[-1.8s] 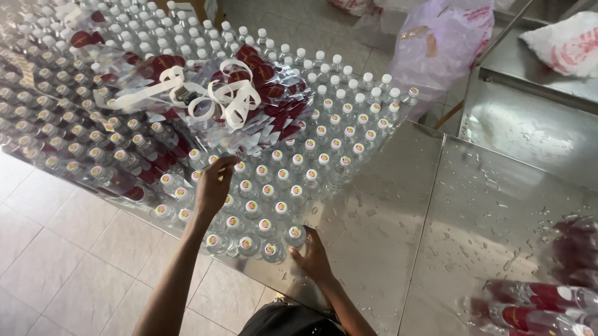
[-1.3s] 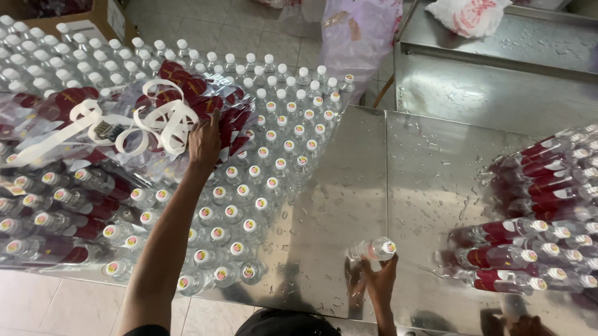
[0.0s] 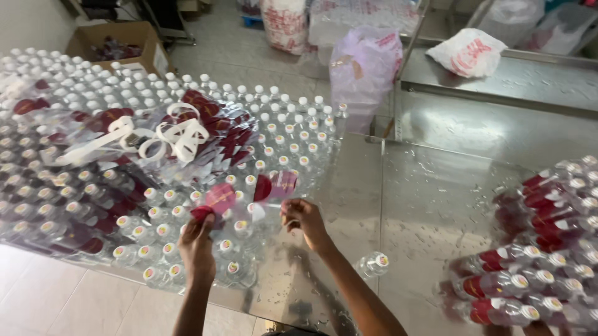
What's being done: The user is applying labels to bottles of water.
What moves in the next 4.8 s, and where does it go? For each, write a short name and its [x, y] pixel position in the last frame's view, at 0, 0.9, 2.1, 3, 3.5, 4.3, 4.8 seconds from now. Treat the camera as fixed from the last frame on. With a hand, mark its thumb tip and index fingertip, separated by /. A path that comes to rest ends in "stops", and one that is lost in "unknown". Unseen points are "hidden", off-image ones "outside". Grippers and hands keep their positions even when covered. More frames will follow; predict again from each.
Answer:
maroon and clear label sleeve: [276, 186] [325, 232] [392, 251] [393, 242] [385, 266] [386, 266] [380, 275]
left hand: [215, 223]/[214, 218] [294, 248]/[308, 229] [399, 269]/[398, 247] [384, 251]/[386, 244] [382, 267]/[392, 260] [373, 270]/[384, 252] [368, 278]/[376, 257]
right hand: [284, 212]/[283, 214] [328, 256]/[338, 243] [407, 267]/[406, 258] [408, 258]/[408, 248] [399, 275]/[399, 268] [380, 282]/[397, 267] [372, 282]/[386, 271]

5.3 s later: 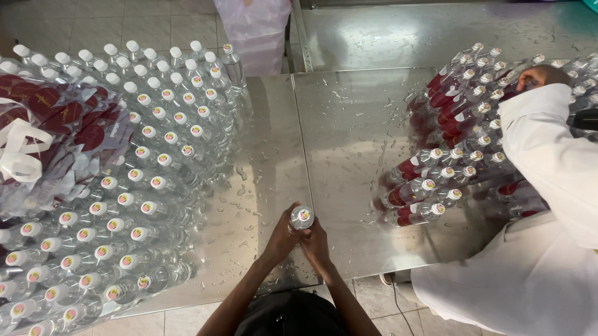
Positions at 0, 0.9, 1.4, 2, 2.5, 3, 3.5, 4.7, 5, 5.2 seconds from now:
clear water bottle with stickered cap: [302, 220] [380, 193] [384, 184] stops
clear water bottle with stickered cap: [161, 277] [161, 277] [161, 277] [158, 284] [229, 234] [243, 225] stops
maroon and clear label sleeve: [303, 228] [369, 199] [377, 188] stops
maroon and clear label sleeve: hidden hidden hidden hidden hidden [166, 225] [250, 211] [229, 230] [238, 219] [239, 217]
left hand: [315, 236]/[298, 208] [299, 250]/[302, 234] [129, 306]/[144, 292] [60, 225]/[66, 202] [80, 175]/[87, 167] [136, 231]/[155, 234] [192, 245]/[198, 217] [232, 248]/[223, 222] [239, 236]/[233, 209] [243, 233]/[235, 207]
right hand: [291, 235]/[306, 219] [355, 201]/[381, 199] [250, 219]/[263, 200] [142, 313]/[139, 274] [219, 251]/[244, 222] [245, 235]/[247, 213] [257, 243]/[258, 239] [252, 229]/[250, 214] [256, 221]/[257, 208] [250, 234]/[260, 208]

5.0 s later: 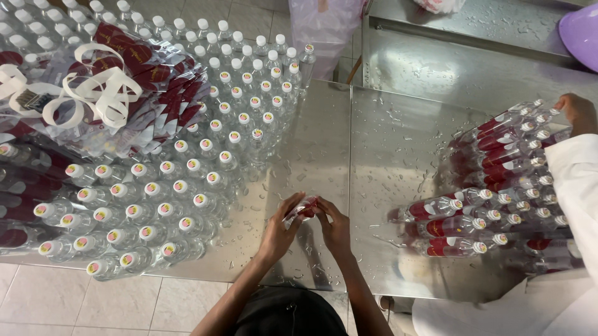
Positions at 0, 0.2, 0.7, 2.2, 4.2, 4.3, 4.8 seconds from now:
left hand: [304, 224]/[303, 198] [307, 222]/[303, 196] [310, 226]/[302, 196] [293, 213]/[304, 200] outside/[30, 329] outside/[7, 325] outside
right hand: [316, 214]/[318, 202] [305, 225]/[318, 203] [305, 227]/[321, 206] [291, 227]/[306, 206] outside outside outside/[7, 220]

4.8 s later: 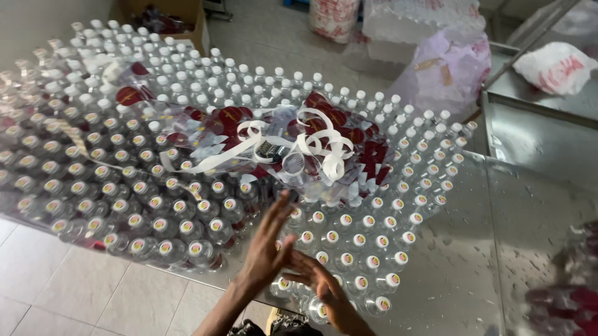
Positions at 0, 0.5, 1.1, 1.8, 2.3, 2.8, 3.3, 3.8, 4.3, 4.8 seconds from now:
pile of maroon label sleeves with white backing strips: [313, 151] [313, 151] [317, 155] [310, 147] [319, 154] [318, 154] [314, 155] [318, 155] [318, 154] [310, 163]
white backing paper strip: [224, 157] [224, 157] [224, 157] [231, 145] [199, 119] [95, 119] [54, 153] [53, 144] [63, 133] [74, 122]
left hand: [293, 243]/[295, 214] [264, 181]/[278, 195] [283, 165]/[289, 176] [231, 164]/[226, 133] [187, 149]/[185, 140] [76, 128]/[84, 124] [88, 162]/[99, 157] [91, 148]/[106, 137] [156, 117]/[151, 117] [181, 122]/[171, 126]
right hand: [324, 288]/[297, 258] [385, 156]/[399, 162] [369, 140]/[384, 143] [299, 173]/[314, 129] [313, 161]/[303, 149] [333, 148]/[332, 132] [315, 151]/[333, 130] [353, 145]/[385, 148] [361, 136]/[386, 149] [351, 145]/[368, 146]

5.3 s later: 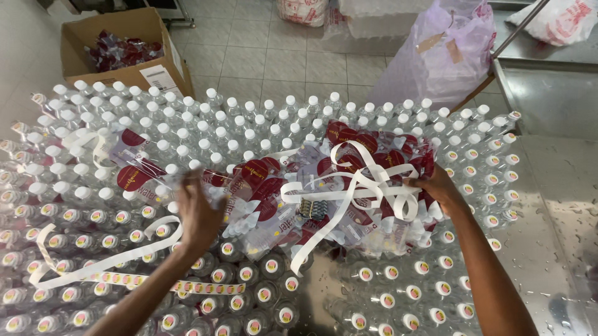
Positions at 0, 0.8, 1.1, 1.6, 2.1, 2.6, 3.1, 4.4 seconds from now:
pile of maroon label sleeves with white backing strips: [350, 194] [353, 189] [355, 188] [340, 192] [314, 196] [305, 198] [313, 193] [198, 242]
small dark shiny sticker sheet: [313, 208] [238, 277] [207, 305] [218, 289] [218, 289] [218, 289] [218, 289] hidden
left hand: [230, 203]/[205, 178] [246, 286]/[256, 257] [206, 320]/[220, 288] [221, 224]/[218, 221] [236, 211]/[216, 210] [255, 209]/[221, 194] [259, 217]/[240, 195] [80, 278]/[82, 260]
right hand: [403, 186]/[412, 169] [406, 191]/[405, 175] [406, 188]/[406, 178] [404, 185]/[401, 178] [373, 190]/[376, 181] [352, 194]/[360, 177] [351, 186]/[360, 170] [242, 229]/[247, 213]

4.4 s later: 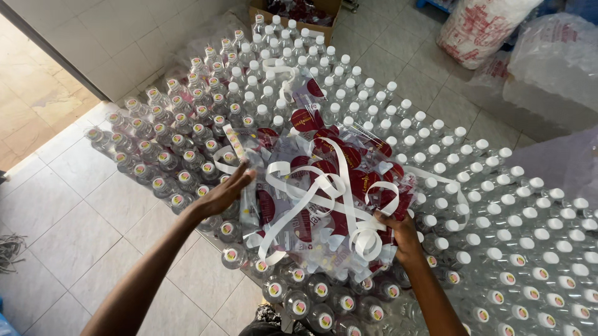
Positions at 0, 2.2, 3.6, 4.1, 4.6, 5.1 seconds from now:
pile of maroon label sleeves with white backing strips: [322, 205] [290, 176] stops
strip of round cap stickers: [235, 145] hidden outside [36, 328] [28, 175] outside
right hand: [377, 221]/[384, 209] outside/[387, 319] outside [130, 326]/[140, 308] [41, 179]/[51, 174] [9, 53]/[25, 56]

